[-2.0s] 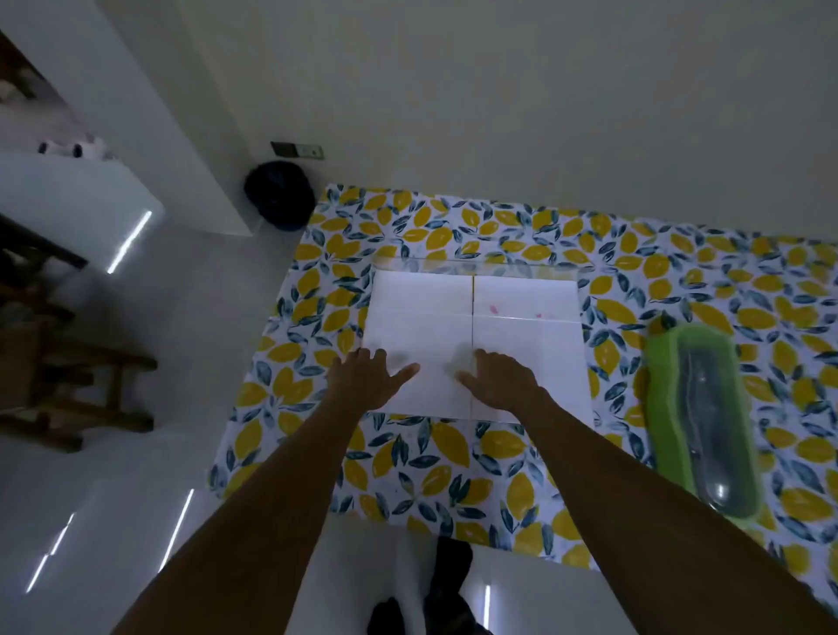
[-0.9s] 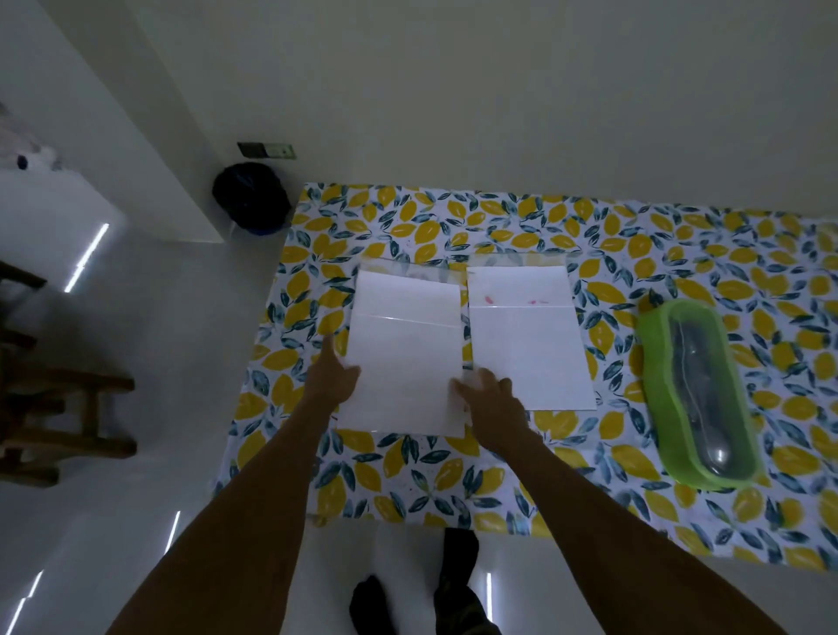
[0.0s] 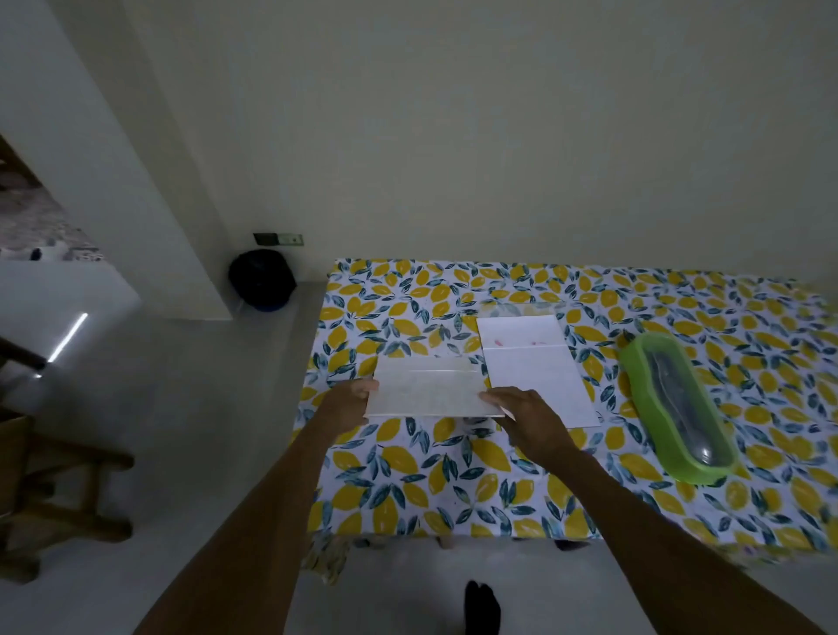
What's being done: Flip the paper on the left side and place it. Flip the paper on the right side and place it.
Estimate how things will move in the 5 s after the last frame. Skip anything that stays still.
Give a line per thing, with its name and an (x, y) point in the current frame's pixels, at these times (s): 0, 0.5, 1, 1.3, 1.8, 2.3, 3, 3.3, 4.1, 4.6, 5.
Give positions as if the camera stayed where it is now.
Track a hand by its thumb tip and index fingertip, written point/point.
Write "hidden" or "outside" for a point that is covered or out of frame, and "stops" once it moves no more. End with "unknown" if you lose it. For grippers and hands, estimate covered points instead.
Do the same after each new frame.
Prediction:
Thai food menu in clear stand: (429, 389) (429, 332) (430, 293) stops
Chinese food menu in clear stand: (533, 368) (533, 368) (533, 368) (533, 368) (533, 368) (533, 368) (533, 368) (533, 367) (588, 345) (569, 304) (564, 307)
left hand: (372, 396)/(377, 392) (380, 332)/(365, 353) (384, 283)/(378, 280) (385, 274)/(375, 284) (392, 273)/(376, 282) (435, 337)/(419, 338) (522, 408)/(507, 422) (527, 400)/(501, 403) (576, 337)/(538, 332) (543, 260)/(523, 263) (535, 272)/(517, 274)
right hand: (502, 417)/(482, 394) (488, 329)/(489, 335) (476, 263)/(487, 282) (473, 263)/(480, 275) (477, 272)/(479, 285) (538, 365)/(541, 359) (597, 413)/(597, 413) (593, 412)/(596, 410) (665, 344)/(661, 340) (639, 257)/(633, 266) (614, 292)/(617, 305)

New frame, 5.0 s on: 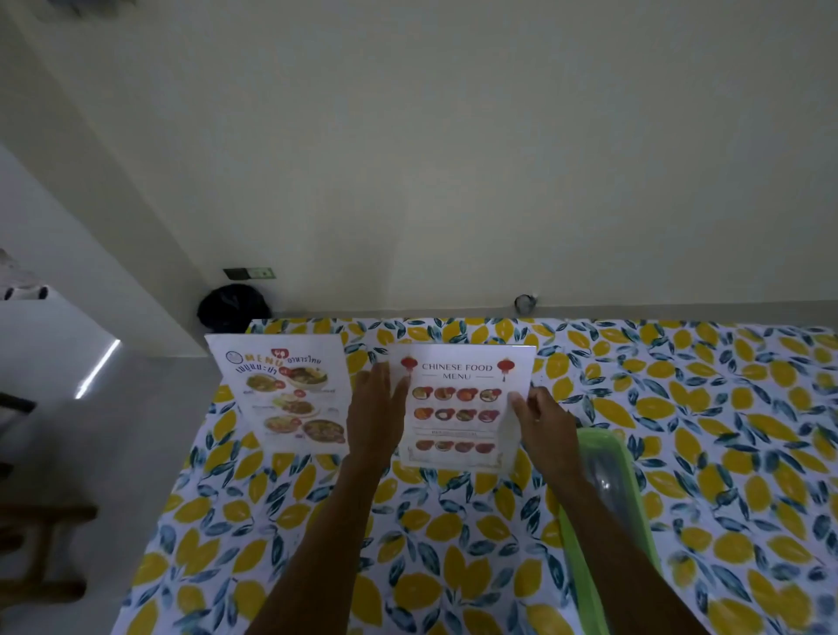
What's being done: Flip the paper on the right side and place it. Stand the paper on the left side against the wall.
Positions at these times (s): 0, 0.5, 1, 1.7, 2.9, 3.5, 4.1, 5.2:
Thai food menu in clear stand: (288, 395) (288, 395) (288, 395) (288, 395) (274, 363) (253, 287) (258, 287) (258, 300)
left hand: (406, 374)/(390, 373) (403, 402)/(393, 408) (403, 407)/(393, 398) (263, 470)/(251, 425) (218, 365)/(214, 360) (208, 288)/(200, 286) (216, 290)/(214, 291) (181, 232)/(156, 203)
right hand: (514, 395)/(522, 409) (506, 417)/(517, 426) (502, 428)/(520, 422) (372, 479)/(404, 456) (321, 370)/(344, 360) (295, 296)/(315, 288) (295, 295)/(312, 297) (260, 241)/(295, 201)

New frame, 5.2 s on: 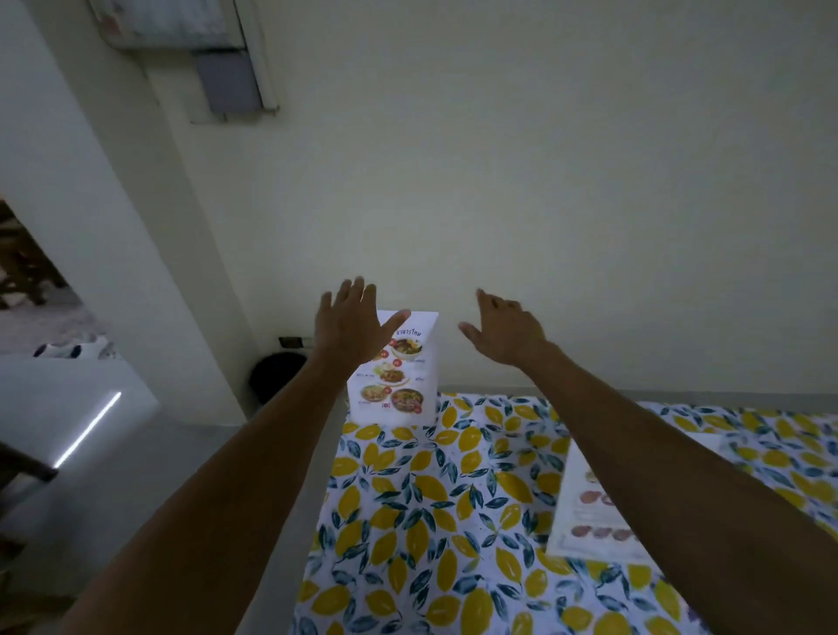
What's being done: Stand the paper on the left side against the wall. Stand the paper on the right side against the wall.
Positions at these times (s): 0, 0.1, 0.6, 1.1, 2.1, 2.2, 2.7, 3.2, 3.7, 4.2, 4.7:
Chinese food menu in clear stand: (602, 508) (602, 508) (602, 508) (602, 508) (624, 482) (637, 466) (834, 397) outside outside outside outside
left hand: (405, 311)/(367, 284) (426, 304)/(382, 275) (669, 375)/(547, 310) (758, 448)/(637, 379) (588, 484)/(559, 472) (599, 467)/(569, 457) (793, 406)/(745, 390) outside outside outside outside
right hand: (462, 322)/(485, 288) (479, 313)/(502, 276) (680, 380)/(698, 310) (833, 441)/outside (682, 500)/(690, 483) (697, 483)/(701, 468) outside outside outside outside outside

